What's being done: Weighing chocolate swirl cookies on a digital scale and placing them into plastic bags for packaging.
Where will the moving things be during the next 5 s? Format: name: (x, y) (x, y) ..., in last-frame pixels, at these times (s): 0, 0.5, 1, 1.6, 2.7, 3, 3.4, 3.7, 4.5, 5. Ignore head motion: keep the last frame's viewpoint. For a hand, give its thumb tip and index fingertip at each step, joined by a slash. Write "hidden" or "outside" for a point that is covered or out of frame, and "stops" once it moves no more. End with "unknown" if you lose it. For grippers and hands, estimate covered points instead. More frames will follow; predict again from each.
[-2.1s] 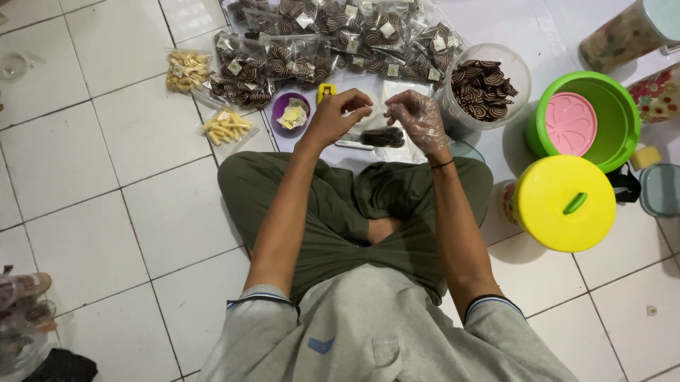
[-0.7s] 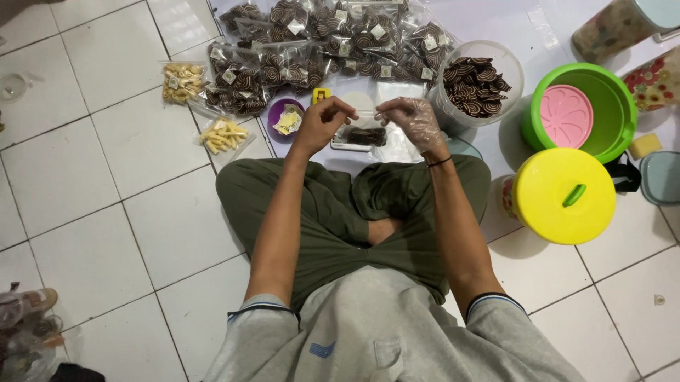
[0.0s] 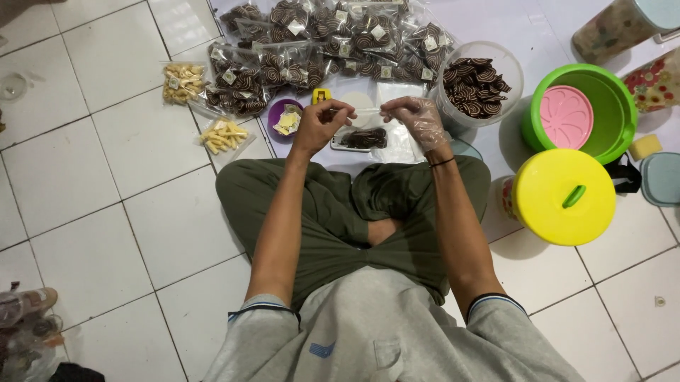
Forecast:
left hand: (347, 112)/(354, 110) (349, 114)/(353, 110) (345, 110)/(348, 108) (351, 109)/(349, 103) (343, 103)/(343, 91) (345, 104)/(343, 100) (341, 105)/(340, 103) (341, 104)/(340, 102) (362, 97)/(360, 95) (366, 94)/(365, 98)
right hand: (387, 111)/(380, 106) (385, 109)/(382, 103) (386, 108)/(380, 102) (384, 107)/(381, 102) (396, 101)/(387, 94) (395, 100)/(389, 92) (395, 103)/(387, 97) (393, 105)/(387, 96) (371, 103)/(376, 92) (390, 87)/(387, 87)

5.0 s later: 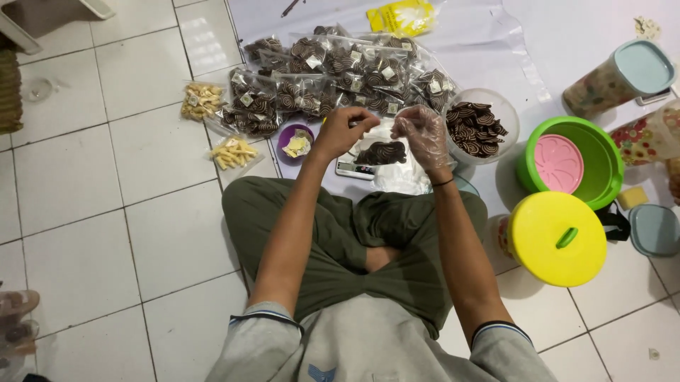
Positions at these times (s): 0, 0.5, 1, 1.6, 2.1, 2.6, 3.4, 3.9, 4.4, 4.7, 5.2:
clear bag of chocolate swirl cookies: (381, 147) (384, 142) (384, 153) (387, 158) (378, 157) (375, 166) (369, 167) (370, 170) (361, 167) (397, 152) (393, 160)
left hand: (377, 120)/(375, 123) (377, 118)/(375, 113) (380, 125)/(379, 123) (378, 136)/(377, 135) (368, 141)/(370, 138) (362, 148)/(364, 144) (355, 152)/(360, 142) (363, 153)/(362, 154) (356, 153)/(354, 153) (329, 153)/(333, 153) (343, 149)/(330, 146)
right hand: (398, 117)/(396, 117) (406, 120)/(402, 115) (404, 125)/(400, 122) (401, 129)/(397, 128) (393, 140)/(391, 134) (390, 150)/(386, 141) (379, 153)/(378, 146) (378, 158)/(384, 140) (366, 149)/(367, 147) (416, 131)/(414, 130) (411, 143)/(409, 142)

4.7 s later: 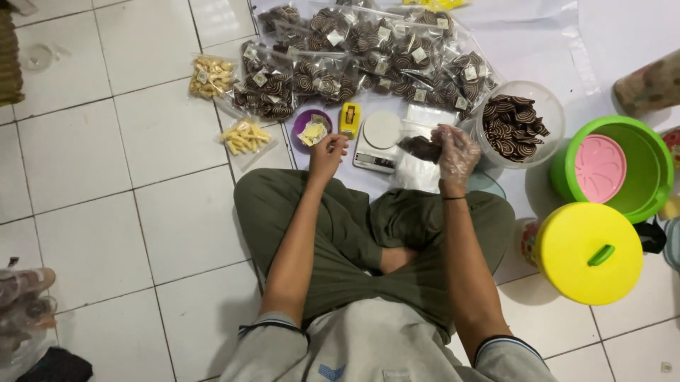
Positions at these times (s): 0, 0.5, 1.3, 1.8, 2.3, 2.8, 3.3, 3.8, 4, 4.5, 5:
clear bag of chocolate swirl cookies: (420, 146) (414, 151) (411, 150) (408, 150) (410, 151) (407, 148) (410, 151) (408, 151) (410, 152) (408, 151) (410, 156)
left hand: (343, 140)/(347, 139) (358, 129)/(344, 122) (351, 122)/(351, 124) (349, 133)/(347, 135) (349, 130)/(347, 136) (349, 128)/(349, 135) (348, 131)/(347, 139) (346, 137)/(347, 142) (352, 133)/(352, 137) (395, 140)/(391, 137) (402, 147)/(397, 143)
right hand: (443, 125)/(441, 122) (436, 133)/(434, 132) (431, 134)/(430, 132) (432, 134)/(430, 132) (433, 134)/(431, 132) (430, 132)/(429, 130) (434, 133)/(432, 132) (431, 134)/(429, 132) (434, 135)/(432, 133) (425, 134)/(424, 132) (425, 137)/(423, 136)

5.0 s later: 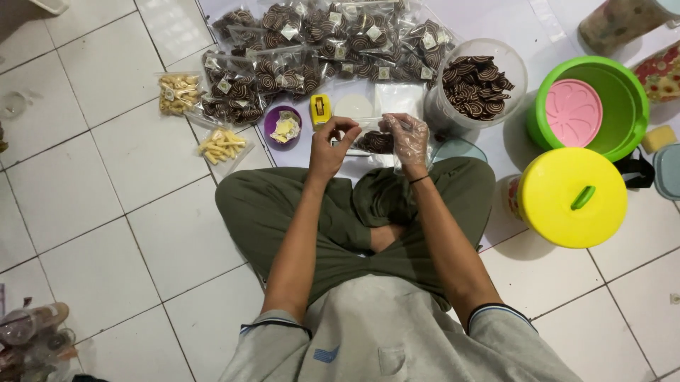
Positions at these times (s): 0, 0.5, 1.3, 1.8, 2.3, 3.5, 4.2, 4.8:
left hand: (361, 130)/(356, 127) (369, 139)/(369, 134) (372, 148)/(369, 143) (370, 143)/(362, 137) (369, 135)/(363, 129) (365, 129)/(360, 119) (369, 125)/(363, 121) (370, 121)/(371, 122)
right hand: (385, 116)/(383, 116) (379, 116)/(378, 117) (376, 113)/(375, 112) (377, 113)/(375, 112) (372, 113)/(371, 112) (367, 123)/(366, 124) (375, 119)/(376, 116) (379, 113)/(380, 111)

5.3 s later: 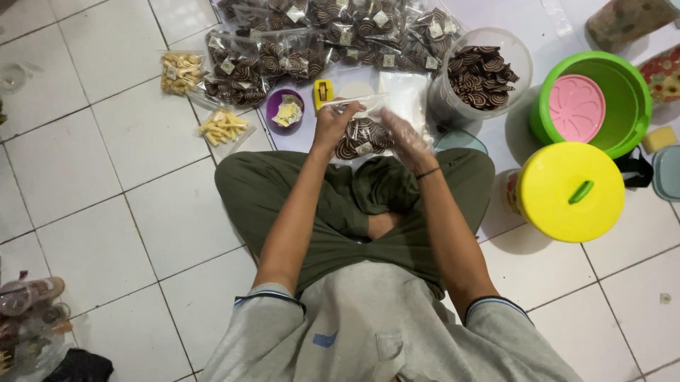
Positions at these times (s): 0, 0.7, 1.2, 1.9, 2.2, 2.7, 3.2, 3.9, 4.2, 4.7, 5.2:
clear bag of chocolate swirl cookies: (361, 132) (365, 122) (347, 106) (265, 14) outside (254, 5) stops
left hand: (361, 104)/(361, 108) (370, 119)/(362, 118) (352, 107)/(341, 110) (271, 34)/(247, 27) (269, 30)/(249, 10) (342, 88)/(345, 81) (381, 128)/(388, 125) (385, 139)/(393, 131) (388, 146)/(391, 137) (389, 141)/(390, 139) (390, 136)/(392, 133)
right hand: (383, 109)/(376, 113) (379, 123)/(380, 123) (363, 104)/(370, 102) (282, 32)/(290, 9) (285, 34)/(278, 6) (408, 104)/(406, 94) (397, 116)/(399, 120) (398, 138)/(400, 127) (401, 135)/(402, 132) (403, 134)/(402, 131) (400, 125)/(400, 126)

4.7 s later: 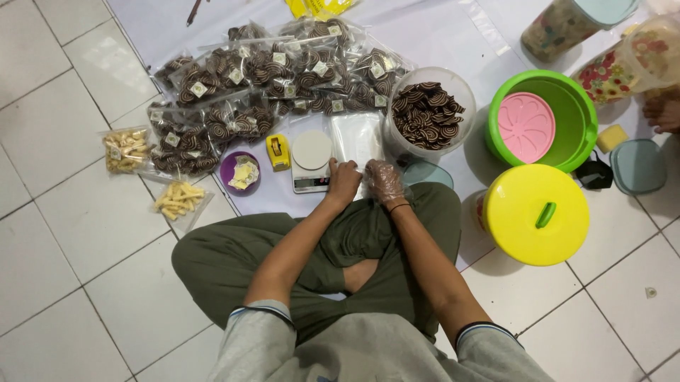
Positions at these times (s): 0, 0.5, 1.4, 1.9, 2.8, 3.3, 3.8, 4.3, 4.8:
empty clear plastic bag: hidden hidden (358, 145) (357, 145) (366, 176) (353, 194) (299, 167) (300, 185) (337, 205)
left hand: (359, 181)/(359, 179) (359, 178)/(360, 175) (358, 179)/(359, 173) (362, 175)/(362, 175) (360, 179)/(359, 178) (276, 167)/(282, 166) (276, 185)/(275, 172) (309, 195)/(280, 173) (331, 193)/(329, 189)
right hand: (370, 174)/(369, 172) (366, 167)/(366, 166) (367, 160)/(369, 163) (365, 160)/(365, 161) (369, 185)/(369, 159) (358, 162)/(342, 151) (331, 177)/(329, 162) (363, 162)/(357, 163) (337, 191)/(345, 189)

